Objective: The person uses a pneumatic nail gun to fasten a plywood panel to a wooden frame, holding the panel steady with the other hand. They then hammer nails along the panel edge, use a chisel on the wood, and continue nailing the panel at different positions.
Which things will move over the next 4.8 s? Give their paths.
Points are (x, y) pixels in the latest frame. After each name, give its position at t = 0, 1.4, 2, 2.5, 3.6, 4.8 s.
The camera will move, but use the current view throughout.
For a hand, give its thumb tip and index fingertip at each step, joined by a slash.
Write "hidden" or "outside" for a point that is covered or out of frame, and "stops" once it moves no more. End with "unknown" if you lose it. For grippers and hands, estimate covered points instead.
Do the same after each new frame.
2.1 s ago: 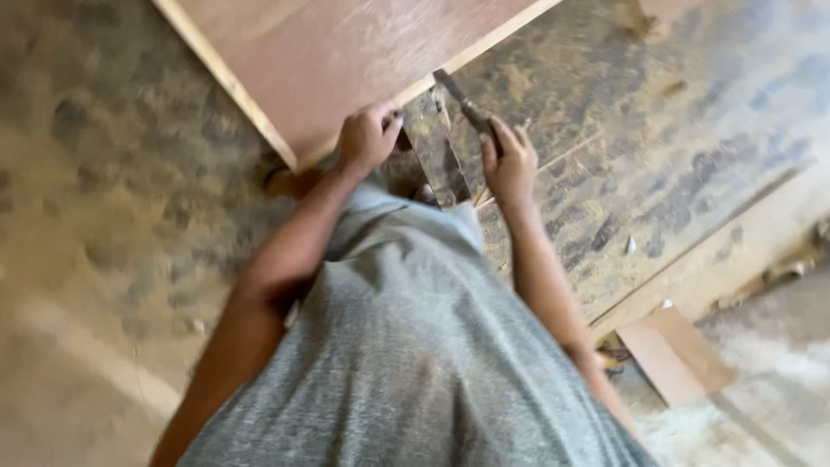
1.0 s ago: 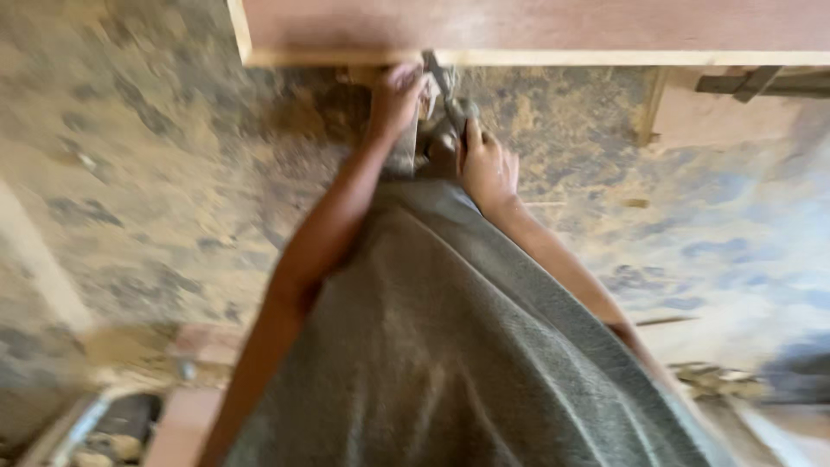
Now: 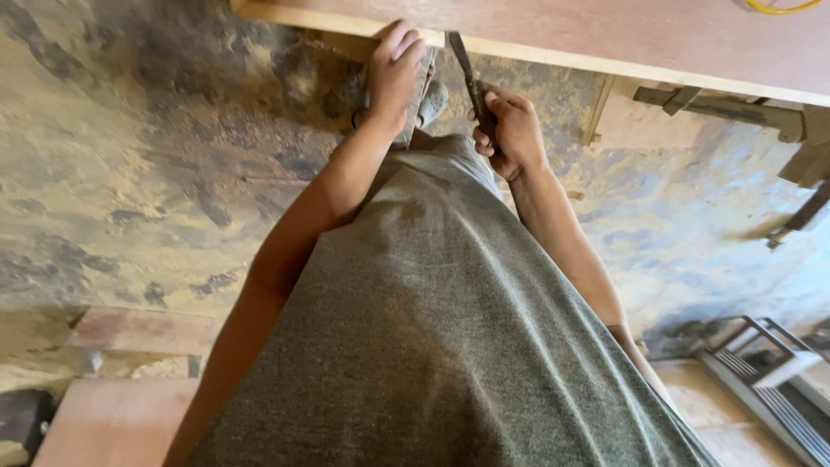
dark-handled wood chisel: (475, 91) (471, 106) (461, 106) (444, 111) (438, 113) (457, 100)
left hand: (429, 34)/(425, 29) (430, 36)/(424, 14) (423, 35)/(424, 14) (418, 49)/(411, 30) (398, 52)/(402, 33) (401, 77)/(405, 54)
right hand: (494, 96)/(476, 82) (483, 118)/(474, 100) (472, 120)/(467, 104) (444, 124)/(445, 101) (436, 126)/(423, 128) (462, 123)/(455, 115)

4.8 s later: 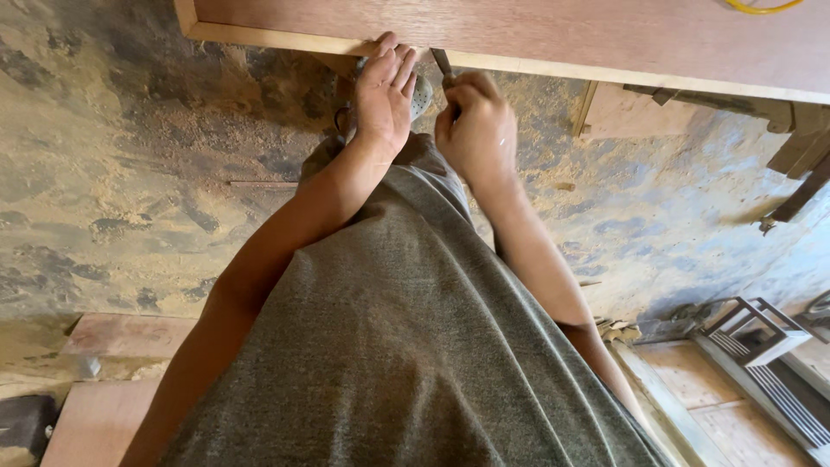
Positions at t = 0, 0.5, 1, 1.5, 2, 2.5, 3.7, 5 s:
dark-handled wood chisel: (449, 79) (450, 79) (433, 86) (411, 120) (411, 114) (436, 117) (425, 127) (428, 120)
left hand: (388, 56)/(391, 32) (386, 73)/(397, 56) (426, 95)/(459, 96) (403, 98)/(424, 107) (402, 86)/(410, 94) (424, 100)/(439, 107) (415, 116)/(437, 124) (416, 107)/(438, 115)
right hand: (455, 105)/(448, 96) (463, 97)/(456, 97) (408, 86)/(435, 71) outside outside (511, 59)/outside (500, 68)/outside (527, 58)/(532, 3)

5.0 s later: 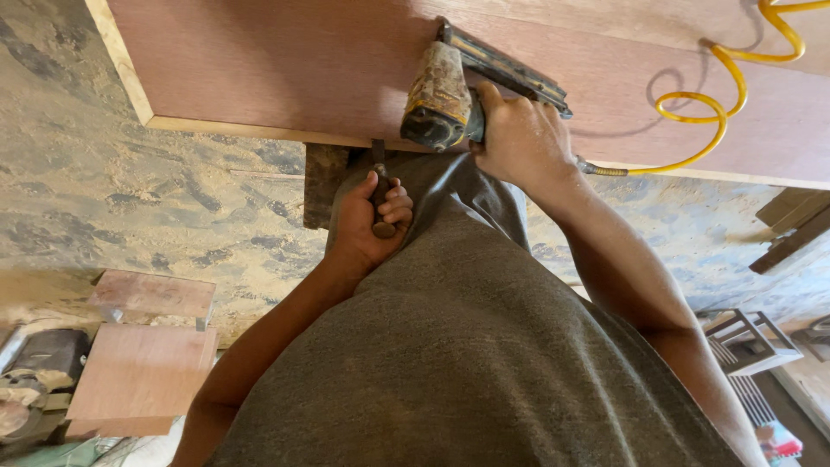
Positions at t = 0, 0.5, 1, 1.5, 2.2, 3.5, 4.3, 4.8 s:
dark-handled wood chisel: (381, 185) (380, 185) (377, 185) (377, 185) (375, 181) (413, 184) stops
pneumatic nail gun with yellow hose: (467, 91) (504, 99) (540, 102) (565, 104) (590, 105) (161, 34) (231, 48) (285, 47)
left hand: (372, 171)/(390, 183) (370, 170)/(388, 182) (369, 169)/(385, 181) (369, 169)/(385, 181) (367, 166)/(384, 177) (401, 161)/(418, 179) stops
right hand: (476, 143)/(485, 91) (503, 149)/(516, 103) (532, 152)/(542, 100) (558, 153)/(567, 102) (580, 152)/(591, 98) (277, 86)/(263, 10) (320, 102)/(317, 42) (351, 102)/(358, 53)

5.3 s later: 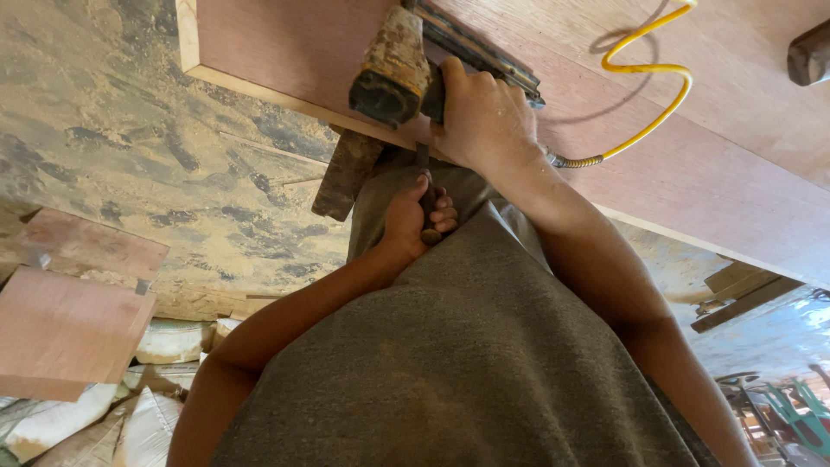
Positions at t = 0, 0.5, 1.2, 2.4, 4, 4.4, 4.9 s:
dark-handled wood chisel: (427, 192) (423, 190) (416, 192) (397, 202) hidden hidden hidden
pneumatic nail gun with yellow hose: (427, 65) (461, 82) (494, 107) (484, 84) (518, 177) (486, 164) (400, 60)
left hand: (422, 176)/(436, 192) (418, 175)/(433, 192) (410, 176)/(424, 190) (390, 196)/(406, 210) unknown
right hand: (435, 123)/(451, 75) (467, 140)/(483, 92) (493, 162)/(509, 116) (496, 136)/(501, 83) (506, 211)/(514, 186) (490, 204)/(498, 158) (414, 119)/(424, 44)

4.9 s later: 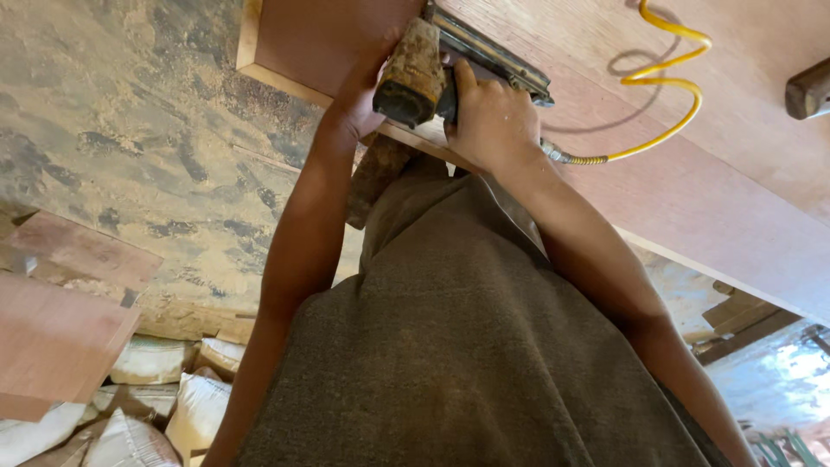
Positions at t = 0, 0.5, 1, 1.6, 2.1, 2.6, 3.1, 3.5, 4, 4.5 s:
pneumatic nail gun with yellow hose: (444, 73) (442, 79) (348, 28) (356, 33) (382, 44) (480, 119) (506, 129) (475, 110) (498, 130) (548, 151)
left hand: (390, 39)/(428, 42) (385, 39)/(432, 46) (292, 4)/outside outside (318, 8)/(372, 16) (437, 84)/(470, 94) (469, 92)/(496, 109) (436, 58)/(471, 81) (456, 82)/(485, 102) (509, 101)/(533, 119)
right hand: (451, 129)/(466, 61) (445, 137)/(460, 68) (385, 62)/(382, 7) (379, 71)/(388, 35) (407, 93)/(412, 50) (475, 172)/(496, 107) (505, 182)/(522, 120) (478, 158)/(498, 105) (495, 179)/(516, 129) (539, 190)/(561, 145)

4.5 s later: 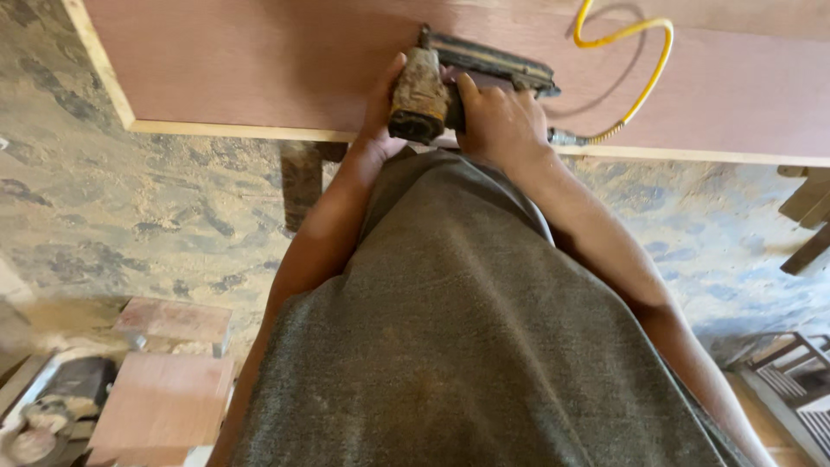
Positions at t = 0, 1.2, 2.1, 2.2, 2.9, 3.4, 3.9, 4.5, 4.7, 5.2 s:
pneumatic nail gun with yellow hose: (450, 88) (509, 119) (519, 137) (514, 134) (537, 90) (528, 86) (543, 85) (587, 89) (603, 91) (631, 96)
left hand: (397, 55)/(435, 62) (404, 117)/(398, 116) (416, 84)/(398, 80) (412, 87)/(405, 88) (487, 61)/(493, 49) (481, 52)/(510, 62) (497, 46)/(525, 59) (542, 51)/(566, 65) (564, 54)/(587, 69) (593, 60)/(614, 73)
right hand: (459, 132)/(462, 77) (516, 152)/(516, 112) (524, 179)/(535, 137) (523, 176)/(533, 131) (547, 132)/(552, 90) (544, 124)/(548, 77) (555, 122)/(561, 87) (599, 124)/(606, 95) (615, 126)/(624, 99) (643, 130)/(652, 101)

